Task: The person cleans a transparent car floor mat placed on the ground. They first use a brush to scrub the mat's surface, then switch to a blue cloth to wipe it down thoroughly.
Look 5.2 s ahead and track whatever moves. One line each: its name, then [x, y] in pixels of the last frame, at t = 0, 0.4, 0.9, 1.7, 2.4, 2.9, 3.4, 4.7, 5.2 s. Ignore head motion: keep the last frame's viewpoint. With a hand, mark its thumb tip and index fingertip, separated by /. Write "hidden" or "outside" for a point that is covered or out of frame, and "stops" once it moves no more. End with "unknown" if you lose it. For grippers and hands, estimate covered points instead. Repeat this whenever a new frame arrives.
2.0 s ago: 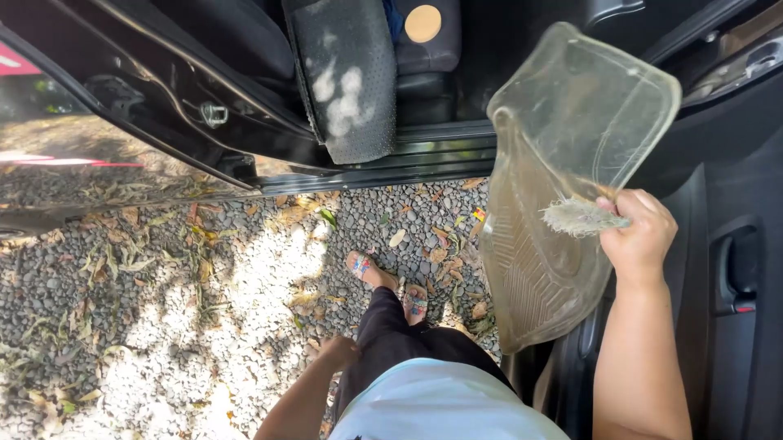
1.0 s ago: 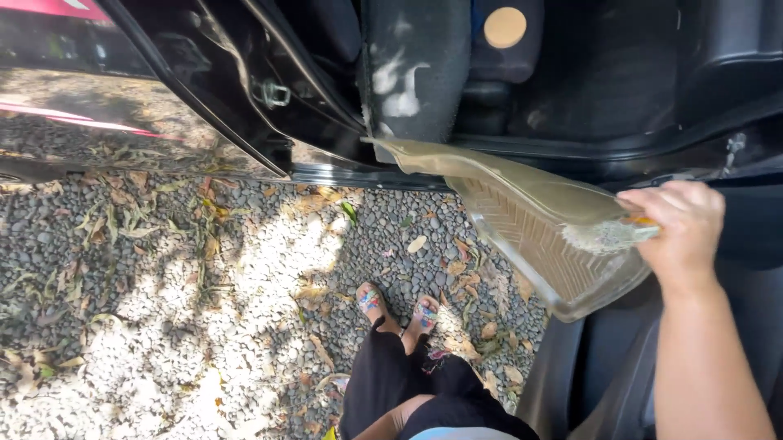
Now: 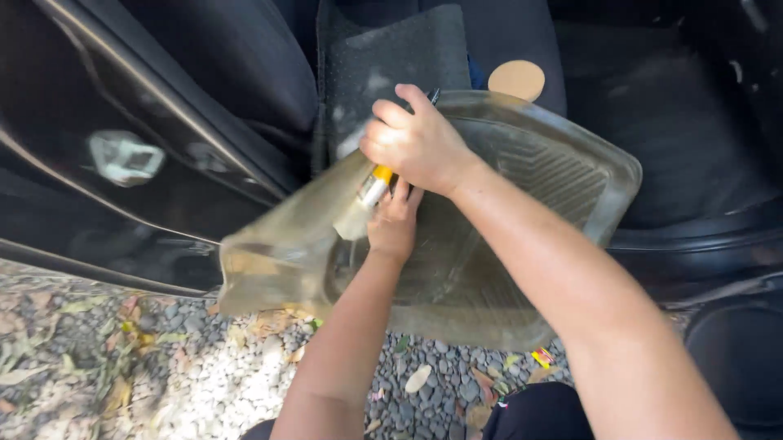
transparent car floor mat: [434, 232] [413, 214] [391, 211] [396, 214] [397, 211] [397, 209] [396, 206] [388, 209] [389, 211]
yellow-handled brush: [377, 183] [545, 208] [456, 221] [586, 240] [434, 263] [492, 278] [570, 293] [488, 242] [525, 217]
left hand: [407, 213]/[424, 179] [408, 216]/[419, 168] [403, 214]/[408, 168] stops
right hand: [387, 126]/[378, 141] [522, 224]/[560, 206] [473, 252]/[478, 228] [577, 272]/[586, 252] [455, 304]/[446, 276] [500, 319]/[503, 289] [561, 332]/[570, 311] [504, 277]/[504, 260] [534, 260]/[538, 241]

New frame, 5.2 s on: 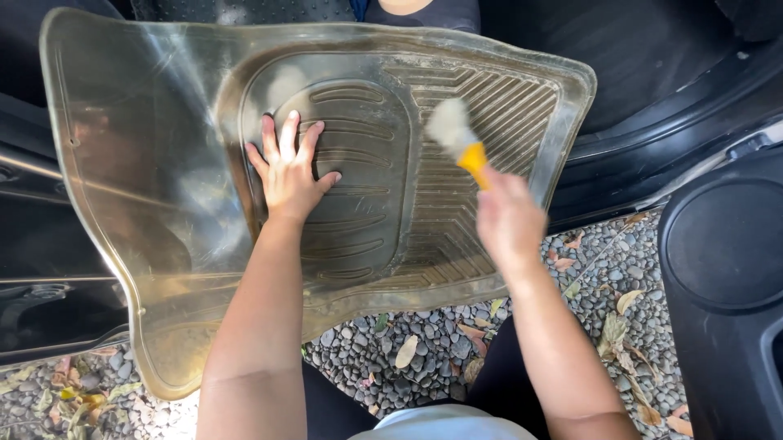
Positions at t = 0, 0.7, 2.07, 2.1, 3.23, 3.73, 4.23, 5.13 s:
transparent car floor mat: [312, 183] [318, 185] [344, 180] [345, 181] [343, 180] [347, 181] [341, 183] [334, 184]
yellow-handled brush: [465, 149] [603, 150] hidden hidden hidden hidden hidden hidden
blue cloth: [360, 9] [360, 9] [360, 9] [360, 9] hidden outside outside [581, 167]
left hand: [333, 180]/[319, 128] [342, 178]/[319, 127] [350, 175]/[327, 128] stops
right hand: [486, 197]/[485, 174] [601, 197]/[614, 172] outside outside unknown

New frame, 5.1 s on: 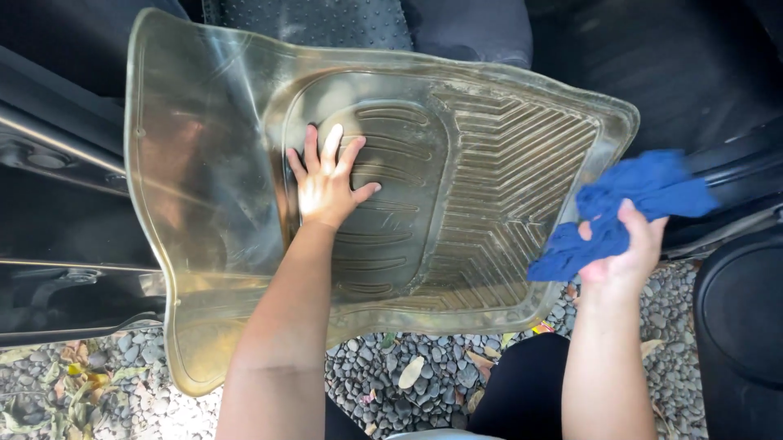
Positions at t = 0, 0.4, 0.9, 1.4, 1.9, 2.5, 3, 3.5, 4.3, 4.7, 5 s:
transparent car floor mat: [361, 196] [357, 194] [354, 197] [354, 202] [345, 201] [341, 197] [339, 197] [335, 200] [342, 199] stops
blue cloth: [621, 210] [433, 123] [424, 197] [413, 270] [464, 124] [479, 137] [463, 245] [481, 234] [480, 256] [493, 242] [467, 245]
right hand: [622, 198]/[642, 181] [408, 159]/[437, 128] [428, 199]/[429, 195] [418, 279]/[409, 267] [468, 139]/[469, 114] [478, 149]/[484, 134] [469, 249]/[465, 231] [454, 246]/[456, 231] [479, 270]/[496, 264] [491, 244]/[508, 245] [408, 235]/[423, 224]

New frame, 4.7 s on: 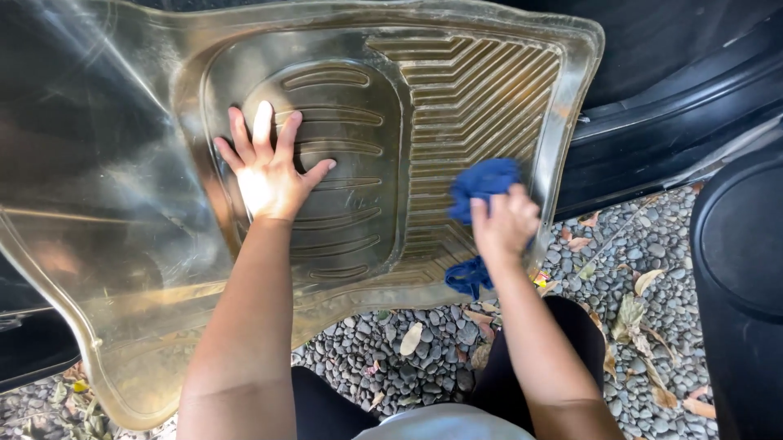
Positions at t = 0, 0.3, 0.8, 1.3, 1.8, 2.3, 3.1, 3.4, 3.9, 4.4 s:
blue cloth: [477, 202] [448, 211] [511, 107] [390, 130] [479, 183] [570, 71] [446, 273] [453, 236] [421, 209] [351, 292]
left hand: [324, 164]/[299, 115] [323, 164]/[298, 114] [327, 162]/[299, 114] [334, 160]/[299, 112] [334, 154]/[306, 108] [341, 153]/[306, 108] [345, 157]/[310, 110] stops
right hand: [476, 202]/[495, 201] [384, 208]/[398, 193] [482, 127]/[510, 124] [414, 16]/outside [538, 167]/[569, 169] [653, 23]/outside [458, 275]/[461, 265] [481, 210]/[478, 213] [404, 246]/[404, 232] [371, 319]/[347, 309]

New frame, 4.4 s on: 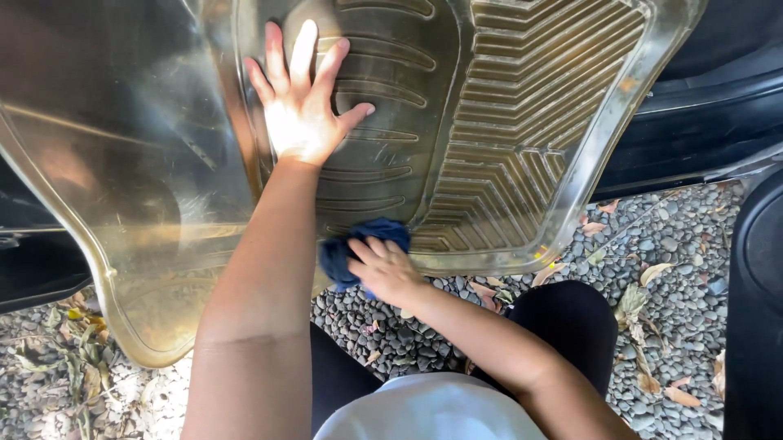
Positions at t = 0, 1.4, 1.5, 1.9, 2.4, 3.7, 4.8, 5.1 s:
transparent car floor mat: [328, 128] [323, 125] [324, 126] [324, 128] [322, 123] [365, 127] [387, 115] [380, 112]
blue cloth: [361, 251] [475, 112] [443, 187] [426, 123] [528, 100] [503, 106] [299, 29] [337, 66]
left hand: [372, 110]/[345, 45] [363, 110]/[344, 50] [362, 111]/[345, 52] [360, 109]/[342, 50] [361, 104]/[338, 47] [366, 200]/[350, 145] stops
right hand: [379, 280]/[356, 268] [443, 175]/[452, 155] [429, 239]/[428, 220] [399, 170]/[414, 139] [493, 119]/[515, 117] [499, 108]/[528, 78] [303, 76]/[309, 43] [350, 103]/[354, 81]

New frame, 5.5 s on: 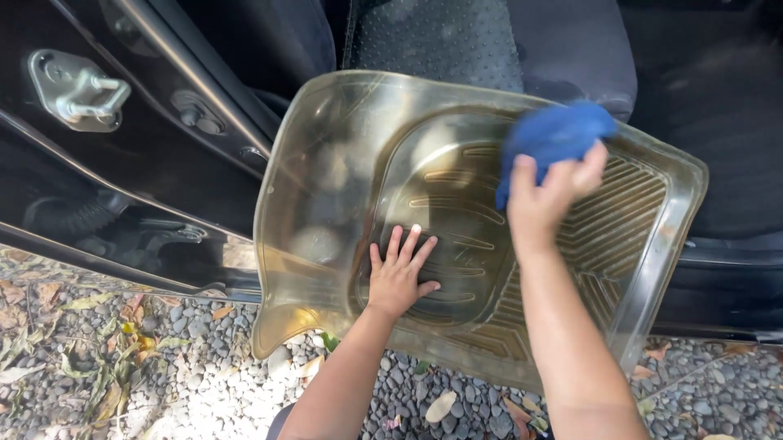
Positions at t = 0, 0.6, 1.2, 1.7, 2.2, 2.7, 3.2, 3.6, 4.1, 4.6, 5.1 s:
transparent car floor mat: [459, 226] [449, 229] [439, 228] [438, 227] [433, 224] [429, 222] [436, 219] [456, 222] [453, 223] [465, 225] [472, 223]
blue cloth: [551, 141] [644, 153] [568, 118] [628, 152] [636, 278] [664, 255] [480, 239] [440, 236] [457, 273] [404, 174] [340, 255]
left hand: [436, 286]/[434, 238] [442, 287]/[434, 239] [440, 283]/[437, 243] [441, 279]/[437, 243] [441, 280]/[434, 242] [441, 277]/[436, 241] [441, 280]/[438, 243] [434, 276]/[422, 250] [448, 302]/[444, 274] [458, 182]/[469, 161] [334, 299]/[356, 258]
right hand: [520, 156]/[552, 137] [628, 160]/[655, 148] [532, 149]/[553, 129] [614, 171]/[644, 150] [642, 283]/[666, 279] [640, 276]/[660, 268] [474, 263]/[483, 233] [475, 235]/[478, 206] [480, 251]/[471, 211] [452, 240]/[482, 209] [451, 238]/[480, 207]

